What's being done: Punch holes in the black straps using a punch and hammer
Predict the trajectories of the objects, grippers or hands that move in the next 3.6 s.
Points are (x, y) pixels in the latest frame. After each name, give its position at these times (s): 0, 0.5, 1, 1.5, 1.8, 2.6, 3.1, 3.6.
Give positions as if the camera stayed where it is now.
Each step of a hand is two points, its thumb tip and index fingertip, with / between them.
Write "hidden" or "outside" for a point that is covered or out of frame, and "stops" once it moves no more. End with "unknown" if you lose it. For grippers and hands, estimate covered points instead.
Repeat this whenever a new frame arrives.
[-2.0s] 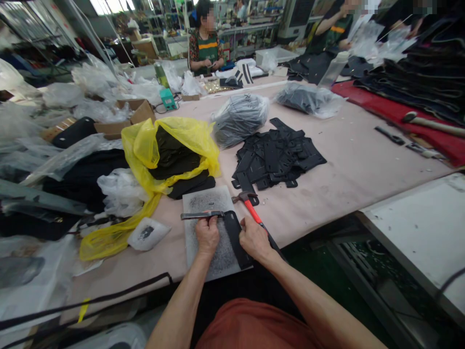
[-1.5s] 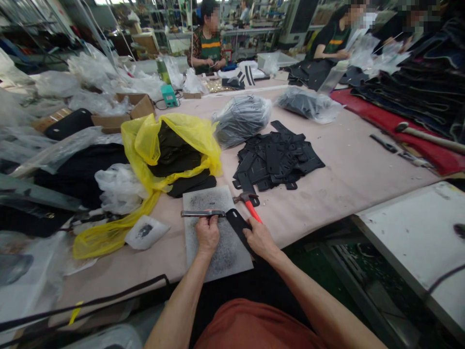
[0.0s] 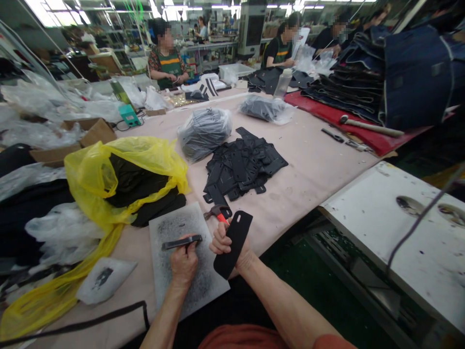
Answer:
steel slot punch: (182, 241) (183, 242) (183, 242) (160, 248) (166, 246) (179, 246) (181, 243) (188, 240)
black slotted strap: (233, 244) (232, 247) (231, 244) (198, 237) (196, 238) (195, 226) stops
left hand: (193, 241)/(195, 237) (193, 242)/(195, 237) (192, 243)/(194, 238) (173, 245)/(174, 241) (178, 246)/(179, 242) (191, 245)/(194, 239) (195, 242)/(197, 237) (196, 241)/(200, 236)
right hand: (228, 220)/(226, 237) (226, 221)/(222, 236) (227, 218)/(214, 222) (200, 233)/(199, 225) (200, 242)/(200, 226) (198, 251)/(202, 225) (201, 249)/(204, 227) (202, 249)/(204, 227)

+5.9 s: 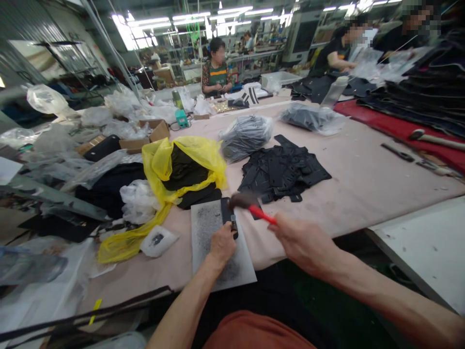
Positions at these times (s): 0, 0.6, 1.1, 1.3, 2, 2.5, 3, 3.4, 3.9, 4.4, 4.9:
steel slot punch: (228, 228) (229, 224) (209, 221) (212, 226) (211, 226) (204, 228) (205, 227) stops
claw hammer with red and black handle: (267, 217) (263, 223) stops
left hand: (232, 231)/(233, 228) (231, 231)/(233, 225) (221, 225)/(222, 223) (221, 229)/(224, 226) (220, 230)/(223, 227) (213, 229)/(215, 226) (214, 229)/(216, 226) (215, 228)/(217, 226) stops
right hand: (288, 219)/(290, 227) (257, 229)/(253, 219) (239, 235)/(235, 223) (240, 235)/(236, 223) (230, 222)/(234, 213) (225, 217)/(229, 207) (231, 219)/(234, 206) (235, 214)/(236, 214) (234, 212)/(233, 209) (236, 212)/(235, 211) (236, 216)/(235, 214)

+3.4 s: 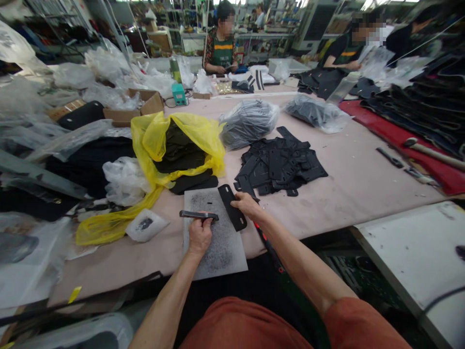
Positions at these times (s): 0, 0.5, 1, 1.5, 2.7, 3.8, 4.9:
black slotted strap: (232, 207) (229, 206) (230, 209) (229, 212) (250, 216) (252, 219) (269, 169)
right hand: (231, 204)/(232, 205) (232, 202)/(230, 199) (234, 202)/(233, 201) (233, 206)/(232, 204) (260, 193)/(248, 190) (264, 195)/(251, 192) (271, 158)/(273, 156)

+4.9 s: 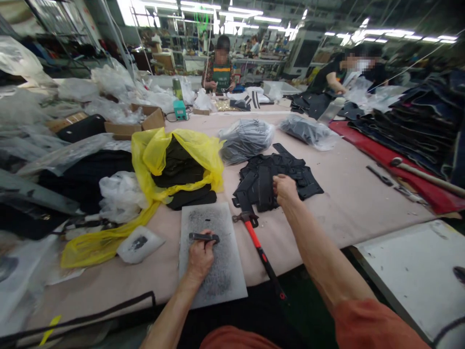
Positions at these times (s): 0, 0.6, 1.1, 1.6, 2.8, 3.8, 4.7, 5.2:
steel slot punch: (204, 238) (186, 238) (168, 282) (128, 343) (129, 335) (111, 339) (118, 337) (116, 343)
thin metal pin: hidden hidden hidden hidden hidden hidden (122, 315) (122, 337)
left hand: (212, 240)/(213, 233) (197, 234)/(197, 237) (173, 276)/(178, 277) (126, 335)/(129, 337) (132, 338)/(126, 334) (117, 340)/(116, 337) (122, 339)/(120, 338) (120, 341)/(120, 342)
right hand: (270, 177)/(272, 174) (221, 225)/(216, 224) (186, 241)/(183, 243) (131, 266)/(131, 268) (175, 242)/(177, 241) (164, 256)/(165, 251) (133, 311)/(139, 318) (133, 329)/(141, 337)

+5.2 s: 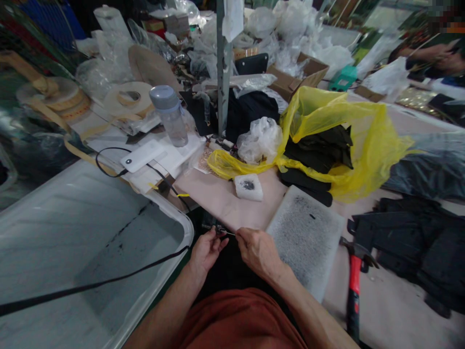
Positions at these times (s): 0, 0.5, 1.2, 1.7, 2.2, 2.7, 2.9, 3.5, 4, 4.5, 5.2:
left hand: (216, 229)/(218, 231) (218, 229)/(221, 234) (217, 227)/(218, 232) (217, 229)/(220, 230) (216, 228)/(218, 230) (216, 227)/(218, 230) (215, 226)/(217, 228) (218, 226)/(218, 226) (219, 227)/(213, 218) (211, 225)/(211, 224) (208, 223)/(209, 225)

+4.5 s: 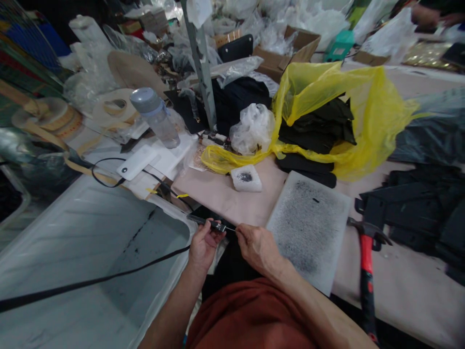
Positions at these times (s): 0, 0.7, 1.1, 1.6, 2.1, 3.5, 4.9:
steel slot punch: (209, 223) (211, 225) (209, 228) (215, 229) (263, 248) (266, 192) (248, 164)
thin metal pin: (230, 229) (230, 229) (250, 213) (256, 204) stops
left hand: (210, 222)/(211, 221) (209, 221)/(209, 222) (207, 224)/(206, 222) (213, 228)/(216, 226) (268, 271)/(270, 264) (209, 173)/(208, 164) (210, 175)/(209, 165)
right hand: (240, 233)/(239, 240) (241, 230)/(242, 238) (262, 215)/(260, 221) (250, 220)/(246, 219) (262, 236)/(258, 242) (269, 183)/(268, 187) (243, 166)/(242, 168)

